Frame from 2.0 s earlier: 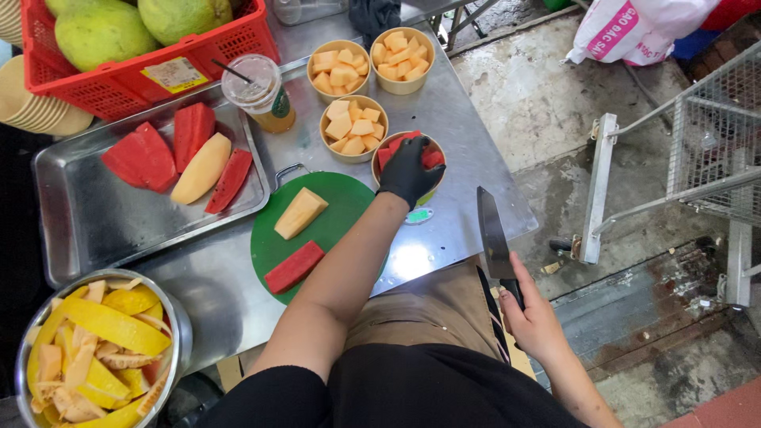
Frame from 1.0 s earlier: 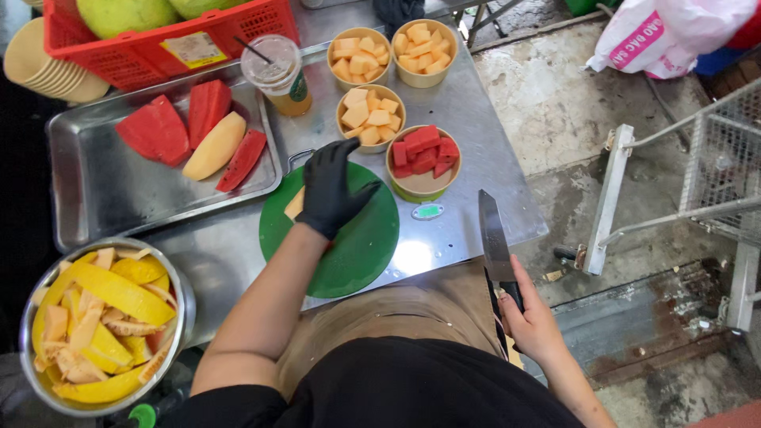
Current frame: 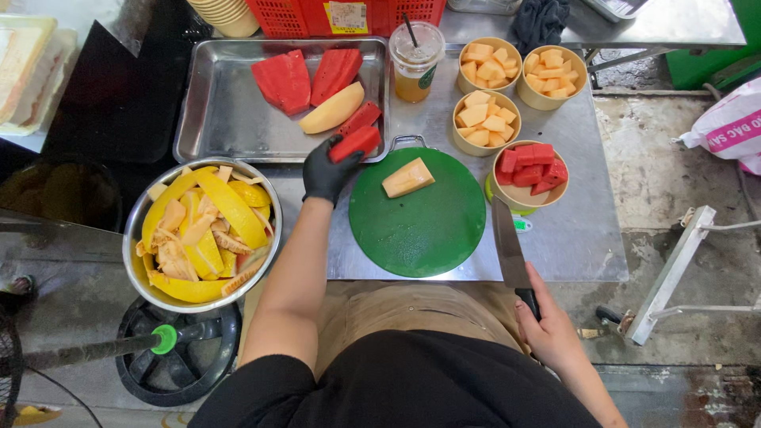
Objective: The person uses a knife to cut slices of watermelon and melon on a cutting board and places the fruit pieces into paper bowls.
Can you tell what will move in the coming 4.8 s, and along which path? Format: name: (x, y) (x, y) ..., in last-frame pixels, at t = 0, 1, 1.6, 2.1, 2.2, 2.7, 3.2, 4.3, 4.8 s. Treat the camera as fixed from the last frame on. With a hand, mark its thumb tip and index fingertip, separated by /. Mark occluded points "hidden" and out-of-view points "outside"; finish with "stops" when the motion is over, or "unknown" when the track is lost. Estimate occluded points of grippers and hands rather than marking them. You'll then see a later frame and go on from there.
kitchen knife with black handle: (511, 256) (452, 218) (463, 218) (451, 237) (449, 237) (435, 240) (410, 234) (528, 264) (546, 263)
short peeled melon chunk: (408, 178) (425, 210) (439, 225) (437, 227) (432, 224) (409, 209) (390, 218) (478, 176) (528, 195)
left hand: (358, 155)/(340, 142) (426, 209)/(407, 195) (438, 215)/(422, 201) (434, 218)/(416, 207) (435, 215)/(416, 197) (411, 222)/(398, 190) (383, 241)/(371, 212) (484, 193)/(482, 165) (445, 237)/(453, 213)
right hand: (517, 308)/(528, 266) (469, 260)/(467, 220) (476, 261)/(478, 224) (465, 276)/(460, 236) (462, 274)/(458, 235) (447, 266)/(444, 229) (434, 269)/(421, 234) (534, 310)/(547, 271) (548, 310)/(560, 275)

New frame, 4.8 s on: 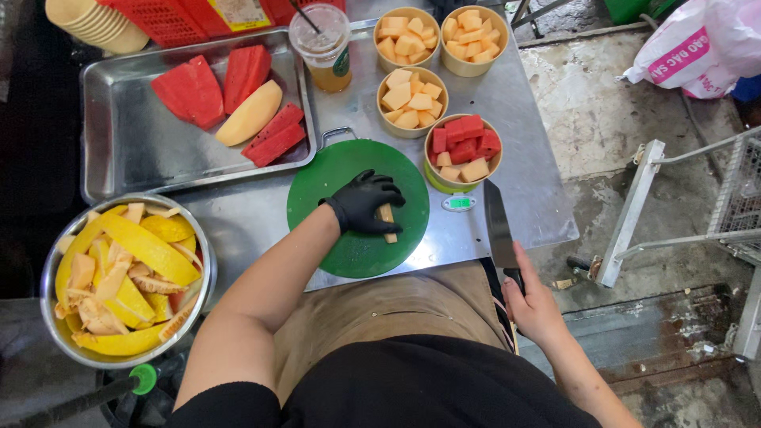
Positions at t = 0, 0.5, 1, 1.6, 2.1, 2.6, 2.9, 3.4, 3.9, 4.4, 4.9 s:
kitchen knife with black handle: (501, 238) (408, 217) (397, 232) (498, 244) (519, 240) (515, 205) (527, 205) (515, 216) (502, 216) (458, 215) (401, 237)
short melon strip: (388, 221) (379, 210) (379, 212) (428, 173) (455, 145) (459, 166) (459, 156) (451, 158) stops
long peeled melon wedge: (249, 114) (249, 114) (249, 114) (249, 114) (249, 114) (249, 114) (249, 114) (266, 103) (270, 107) (267, 145) (312, 170)
left hand: (394, 230)/(399, 204) (368, 233)/(359, 211) (377, 238)/(355, 199) (437, 182)/(428, 178) (463, 150)/(460, 125) (460, 182)/(453, 149) (444, 163)/(439, 146) (281, 125)/(251, 119) (270, 102)/(268, 108) (230, 128)/(234, 86) (266, 144)/(298, 119)
right hand: (508, 285)/(517, 247) (431, 262)/(425, 221) (427, 272)/(415, 231) (503, 285)/(515, 247) (524, 287)/(535, 249) (521, 245)/(529, 205) (531, 253)/(543, 213) (513, 251)/(526, 211) (493, 239)/(504, 184) (468, 263)/(475, 219) (422, 277)/(409, 240)

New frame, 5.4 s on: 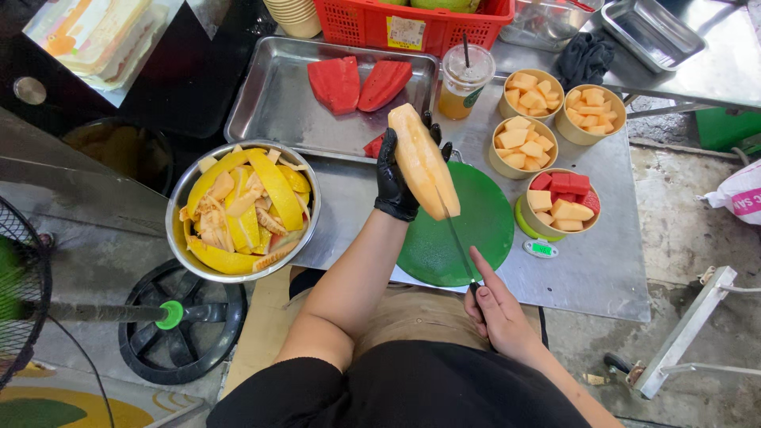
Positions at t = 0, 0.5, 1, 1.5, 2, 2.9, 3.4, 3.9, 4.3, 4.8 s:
kitchen knife with black handle: (463, 252) (458, 239) (450, 214) (442, 192) (467, 209) (512, 262) (476, 266) (507, 267) (558, 300) (612, 313)
long peeled melon wedge: (423, 163) (443, 193) (455, 214) (449, 218) (437, 209) (436, 192) stops
tapered melon strip: hidden hidden (436, 218) hidden hidden (458, 247) (437, 253) (401, 251) hidden hidden
left hand: (388, 130)/(420, 116) (409, 159)/(437, 142) (427, 163)/(442, 151) (463, 226)/(466, 215) (439, 221)/(441, 215) (453, 269)/(452, 248) (432, 271)/(431, 244) (445, 265)/(441, 224) (492, 233)/(493, 217) (571, 225)/(582, 201)
right hand: (480, 289)/(470, 253) (460, 254)/(464, 219) (460, 246)/(462, 209) (465, 235)/(474, 196) (472, 236)/(482, 204) (514, 296)/(520, 274) (499, 302)/(488, 266) (520, 310)/(521, 272) (563, 342)/(577, 306) (605, 354)/(627, 326)

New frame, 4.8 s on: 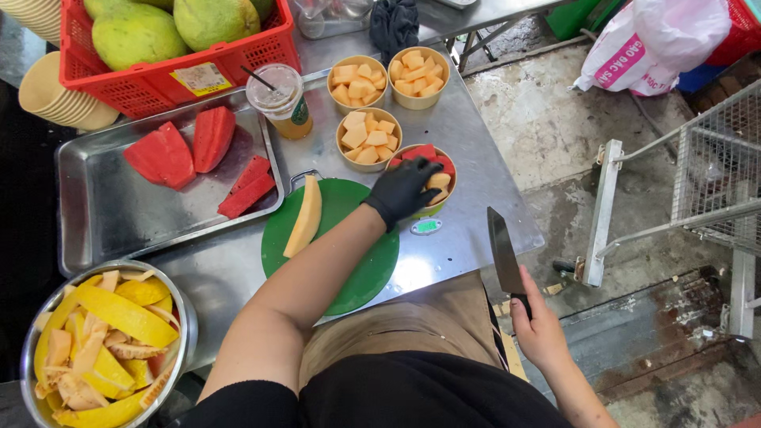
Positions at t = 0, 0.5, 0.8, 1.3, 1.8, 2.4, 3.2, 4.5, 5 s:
kitchen knife with black handle: (505, 262) (507, 250) (497, 204) (438, 152) (462, 143) (446, 142) (453, 118) (365, 246) (365, 246)
paper bowl of watermelon and melon pieces: (423, 177) (423, 177) (423, 177) (423, 177) (423, 177) (423, 177) (423, 177) (437, 173) (465, 149)
left hand: (439, 196)/(438, 168) (415, 206)/(399, 163) (398, 202)/(385, 176) (396, 204)/(387, 183) (394, 203)/(390, 180) (422, 214)/(393, 157) (402, 192)/(375, 155) (195, 358)/(173, 332) (166, 385)/(153, 356)
right hand: (513, 304)/(521, 268) (508, 288)/(523, 250) (475, 254)/(517, 210) (423, 202)/(467, 155) (450, 191)/(486, 154) (443, 182)/(472, 138) (447, 163)/(471, 117) (449, 187)/(438, 192) (484, 174)/(472, 174)

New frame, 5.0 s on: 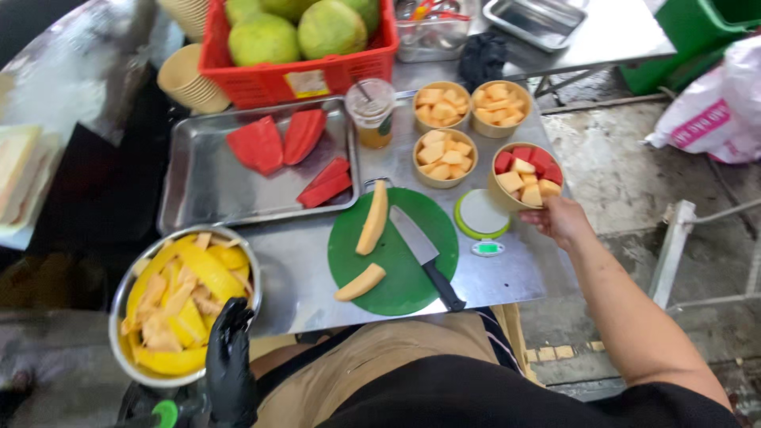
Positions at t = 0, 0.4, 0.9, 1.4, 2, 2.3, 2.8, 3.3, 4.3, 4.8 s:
paper bowl of watermelon and melon pieces: (527, 176) (516, 154) (503, 149) (513, 146) stops
empty paper bowl: hidden (174, 66) (174, 66) (174, 66) (174, 66) (174, 66) (174, 66) (160, 41) (506, 181) (499, 200)
left hand: (243, 333)/(235, 305) (264, 316)/(257, 286) (220, 351)/(198, 320) (136, 422)/(109, 401) (205, 363)/(178, 335) (192, 362)/(162, 335) (168, 410)/(135, 400) outside/(141, 420) (199, 397)/(183, 370) (335, 339)/(329, 305)
right hand: (543, 200)/(531, 200) (535, 171)/(525, 174) (510, 145)/(516, 121) (375, 175)/(371, 162) (453, 167)/(452, 157) (391, 147)/(382, 138) (230, 120)/(212, 99) (179, 62)/(180, 58) (525, 216)/(522, 205) (501, 251)/(497, 221)

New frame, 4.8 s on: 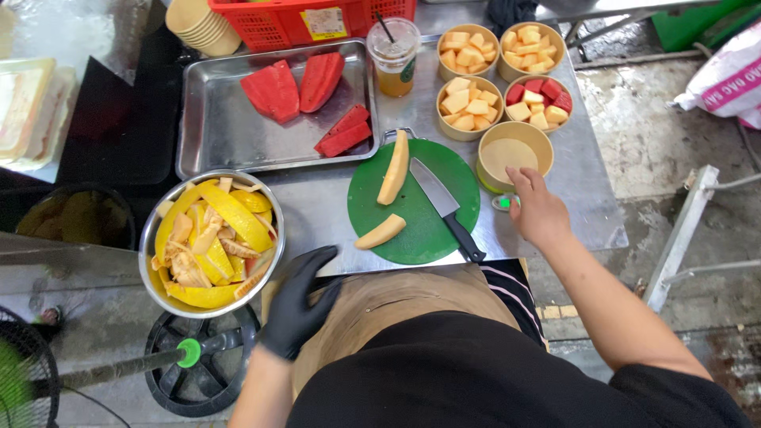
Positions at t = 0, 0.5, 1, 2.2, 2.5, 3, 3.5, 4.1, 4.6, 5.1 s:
kitchen knife with black handle: (444, 204) (439, 193) (444, 194) (481, 220) (481, 219) (488, 224) (465, 223) (450, 213) (484, 210) (504, 224)
rectangular watermelon slice: (345, 139) (345, 139) (345, 139) (348, 122) (347, 122) (437, 212) (433, 210) (433, 208) (440, 201) (431, 176)
tapered melon strip: (380, 232) (381, 222) (370, 164) (369, 173) stops
left hand: (339, 286)/(333, 252) (380, 240)/(376, 212) (373, 179)/(361, 155) (348, 143)/(331, 127) (340, 124)/(334, 129) (428, 210)/(426, 210) (431, 235)/(415, 206) (426, 236)/(406, 214) (447, 225)/(440, 182) (444, 166)/(444, 134)
right hand: (512, 208)/(511, 176) (455, 238)/(449, 204) (457, 236)/(453, 203) (501, 272)/(495, 238) (500, 269)/(495, 234) (499, 256)/(504, 219) (485, 254)/(472, 223) (477, 251)/(464, 216) (501, 249)/(499, 211) (518, 266)/(518, 229)

